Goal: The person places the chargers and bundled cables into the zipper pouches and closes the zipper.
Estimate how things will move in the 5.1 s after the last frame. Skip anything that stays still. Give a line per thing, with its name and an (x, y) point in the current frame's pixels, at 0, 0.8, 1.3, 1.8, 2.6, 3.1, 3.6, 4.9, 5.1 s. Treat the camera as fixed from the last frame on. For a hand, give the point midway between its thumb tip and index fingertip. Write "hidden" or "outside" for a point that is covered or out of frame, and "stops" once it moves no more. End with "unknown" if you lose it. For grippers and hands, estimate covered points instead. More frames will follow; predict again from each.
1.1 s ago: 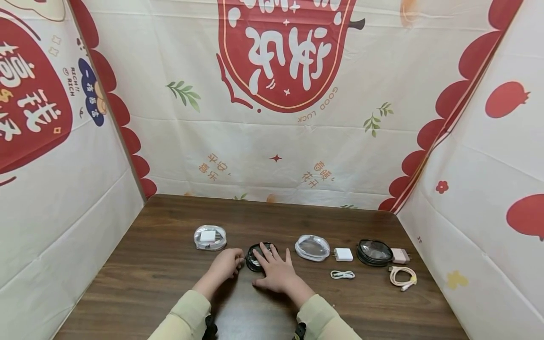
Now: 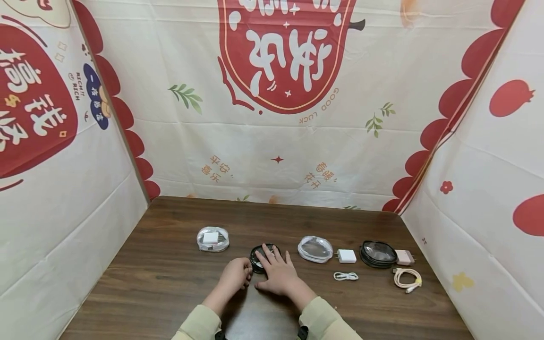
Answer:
black-rimmed clear zipper pouch: (265, 259) (264, 261) (265, 260) (266, 261) (268, 261) (268, 260) (267, 258) (259, 248) (256, 245)
left hand: (259, 272) (254, 262) (254, 260) (255, 263) (259, 271) (260, 270) (258, 267) (252, 251) (249, 248)

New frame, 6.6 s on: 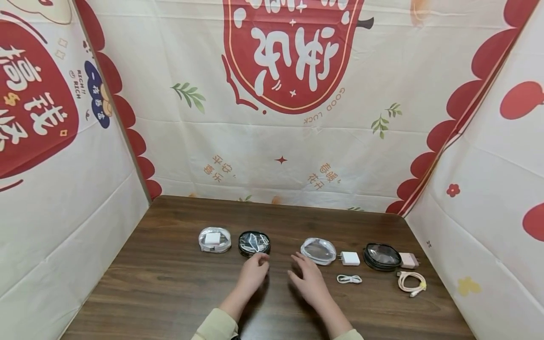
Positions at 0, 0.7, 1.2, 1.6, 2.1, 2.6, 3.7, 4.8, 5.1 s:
white-rimmed clear zipper pouch: (319, 251) (318, 250) (317, 251) (311, 254) (301, 261) (300, 264) (298, 268) stops
left hand: (276, 261) (305, 254) (312, 252) (306, 253) (295, 258) (292, 263) (293, 261) (296, 258) (293, 257)
right hand: (299, 262) (337, 257) (336, 256) (331, 258) (324, 261) (323, 266) (322, 265) (332, 266) (348, 267)

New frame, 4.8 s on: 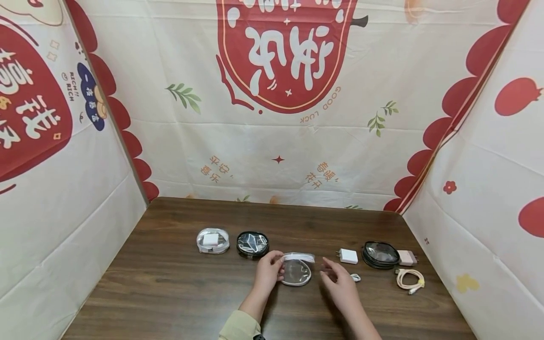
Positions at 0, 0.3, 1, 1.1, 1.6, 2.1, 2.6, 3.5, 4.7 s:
bundled white cable: (354, 278) (354, 278) (347, 278) (348, 277) (341, 279) (330, 274) (311, 273) (301, 270) (299, 273)
right hand: (330, 265) (346, 266) (365, 278) (365, 280) (361, 284) (350, 275) (330, 272) (318, 269) (352, 262)

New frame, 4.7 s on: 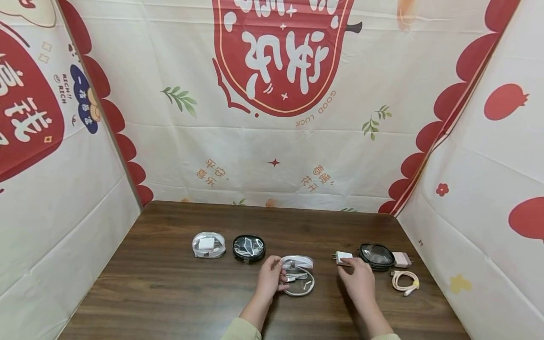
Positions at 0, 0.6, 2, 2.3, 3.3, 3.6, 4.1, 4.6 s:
white charger: (344, 258) (344, 258) (338, 270) (332, 277) (305, 287) (304, 285) stops
right hand: (348, 264) (355, 260) (349, 270) (343, 278) (315, 289) (316, 287) (318, 282) (329, 264)

